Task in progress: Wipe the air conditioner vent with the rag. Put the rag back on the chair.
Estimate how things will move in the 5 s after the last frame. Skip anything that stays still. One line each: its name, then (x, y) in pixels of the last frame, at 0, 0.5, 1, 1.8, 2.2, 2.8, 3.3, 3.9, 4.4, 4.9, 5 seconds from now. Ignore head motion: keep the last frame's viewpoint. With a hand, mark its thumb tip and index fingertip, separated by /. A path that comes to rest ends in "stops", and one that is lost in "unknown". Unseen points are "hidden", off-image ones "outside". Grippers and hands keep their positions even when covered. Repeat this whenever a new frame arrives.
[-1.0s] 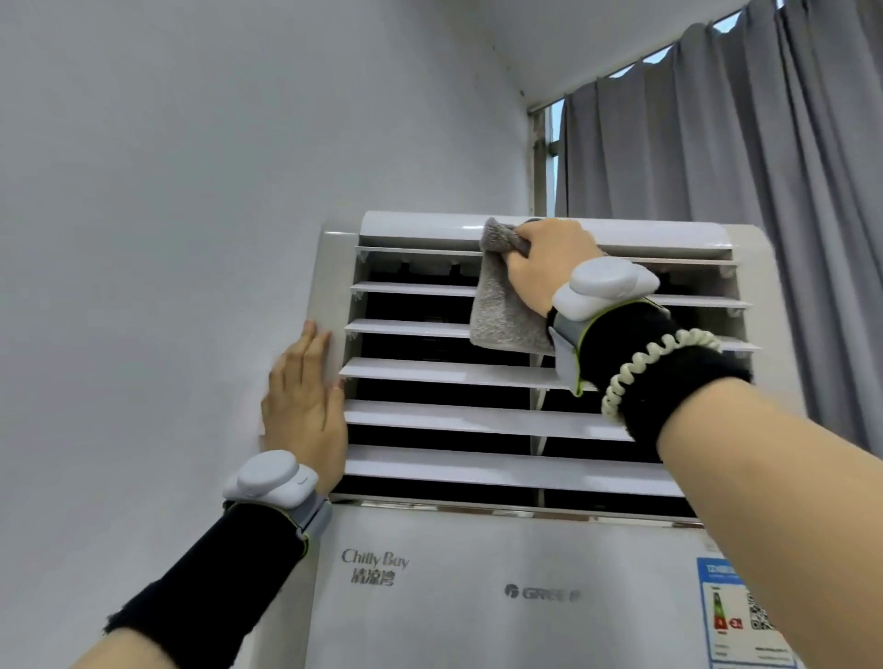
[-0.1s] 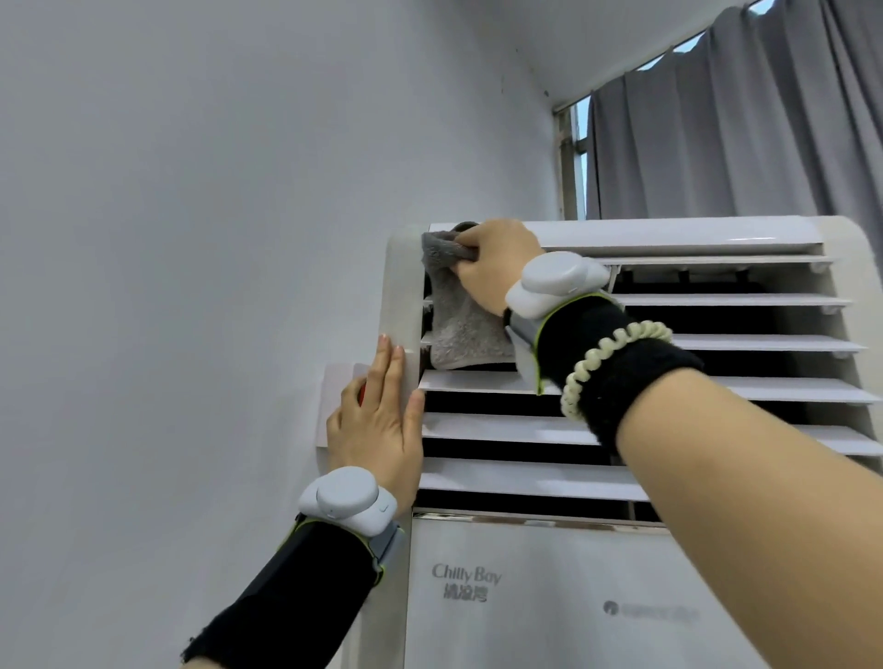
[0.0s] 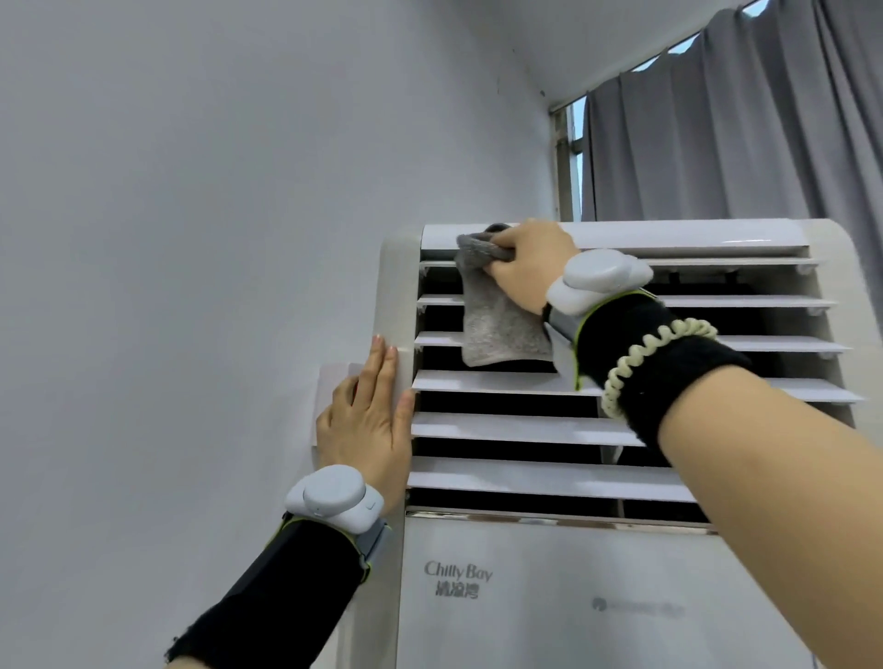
gray cleaning rag: (497, 301) (698, 304) (766, 304) (650, 394) (489, 431) (587, 507) (607, 640) outside outside hidden hidden
left hand: (409, 396)/(397, 338) (420, 385)/(396, 338) (431, 386)/(398, 340) (456, 422)/(440, 362) (421, 433)/(399, 367) (499, 443)/(538, 477) (527, 561)/(523, 543) outside/(347, 662) outside unknown
right hand: (491, 254)/(481, 255) (676, 263)/(688, 274) (760, 247)/(759, 263) (600, 383)/(592, 336) (458, 408)/(438, 384) (587, 411)/(530, 435) (606, 528)/(575, 558) outside outside outside unknown

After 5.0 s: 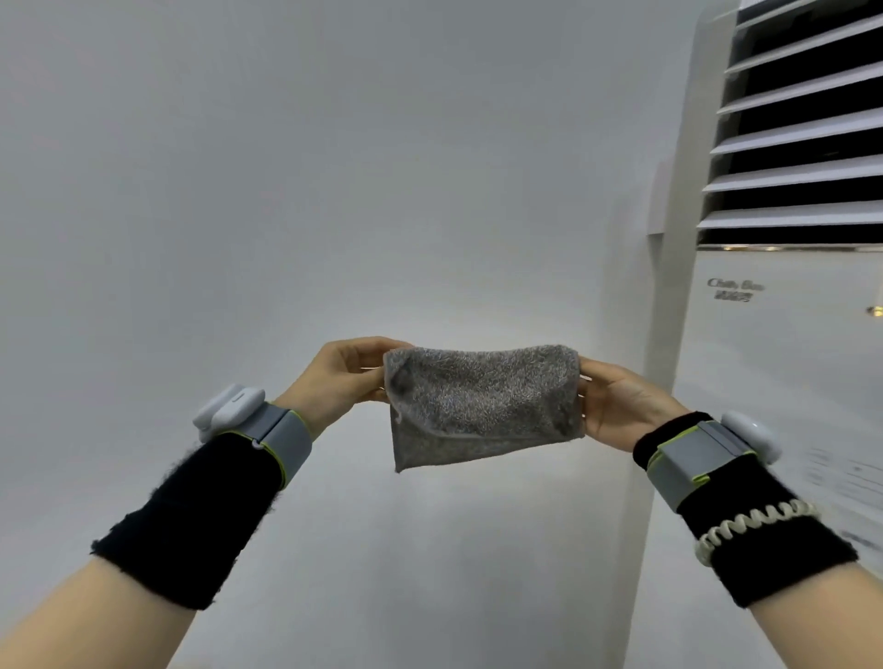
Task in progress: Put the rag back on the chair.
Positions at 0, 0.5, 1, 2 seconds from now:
gray cleaning rag: (483, 403) (292, 461) outside outside
left hand: (402, 369)/(416, 360) (182, 427)/(199, 423) outside outside
right hand: (554, 358)/(546, 364) (384, 431)/(369, 442) (61, 613)/(75, 605) outside

